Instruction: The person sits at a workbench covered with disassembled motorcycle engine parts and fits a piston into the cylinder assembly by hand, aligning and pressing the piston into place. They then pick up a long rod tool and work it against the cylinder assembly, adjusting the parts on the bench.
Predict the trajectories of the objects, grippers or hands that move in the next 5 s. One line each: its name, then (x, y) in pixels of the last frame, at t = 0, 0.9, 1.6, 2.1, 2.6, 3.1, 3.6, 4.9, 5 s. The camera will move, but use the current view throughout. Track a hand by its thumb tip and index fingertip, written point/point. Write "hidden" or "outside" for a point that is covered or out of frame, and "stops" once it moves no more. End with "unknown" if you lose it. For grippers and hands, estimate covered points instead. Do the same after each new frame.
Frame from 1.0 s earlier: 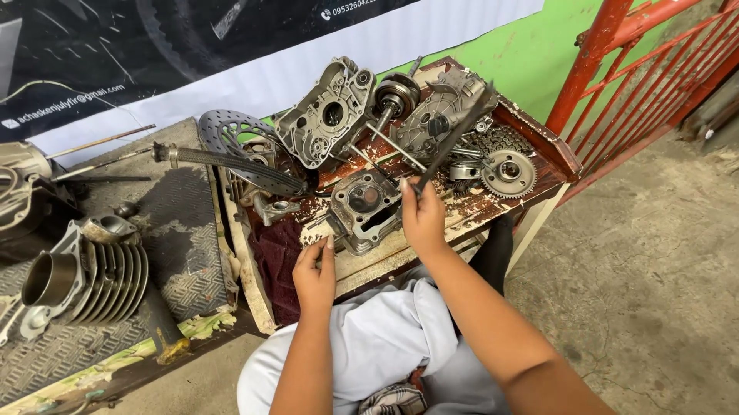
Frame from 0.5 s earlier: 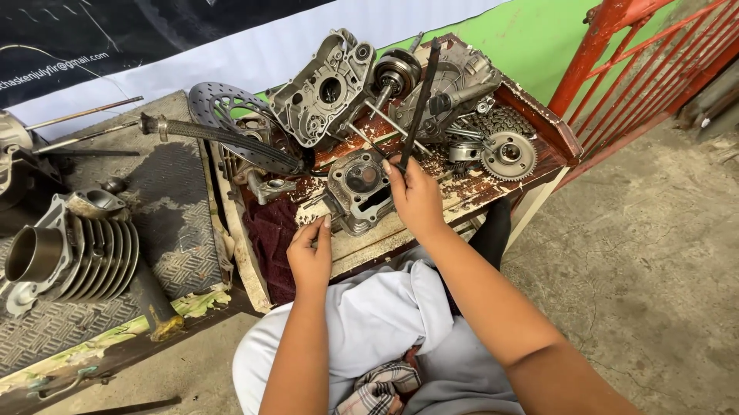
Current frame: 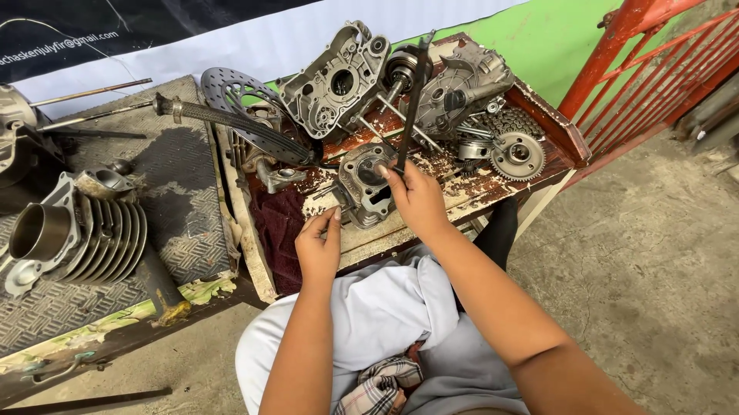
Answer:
long black metal rod tool: (412, 105) (388, 120) (372, 109) (375, 109) (370, 114) (341, 117) (326, 117) (344, 114) (344, 111)
right hand: (386, 169)/(389, 167) (370, 179)/(373, 175) (365, 177)/(369, 177) (366, 179)/(368, 177) (363, 183)/(364, 180) (345, 184)/(348, 184) (345, 186)/(347, 183) (345, 184)/(347, 181) (345, 179)/(348, 181)

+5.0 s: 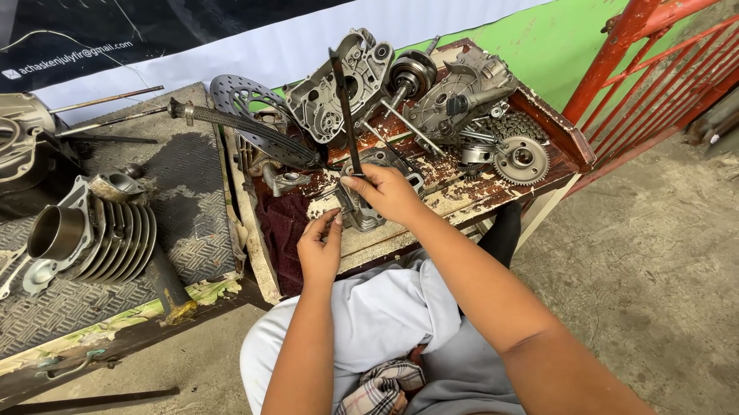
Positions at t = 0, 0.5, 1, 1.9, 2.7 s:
long black metal rod tool: (345, 114) (407, 139) (367, 113) (366, 101) (374, 108)
right hand: (346, 180)/(349, 182) (376, 151)/(368, 150) (356, 170)/(354, 168) (353, 171)/(350, 162) (354, 169)/(353, 162)

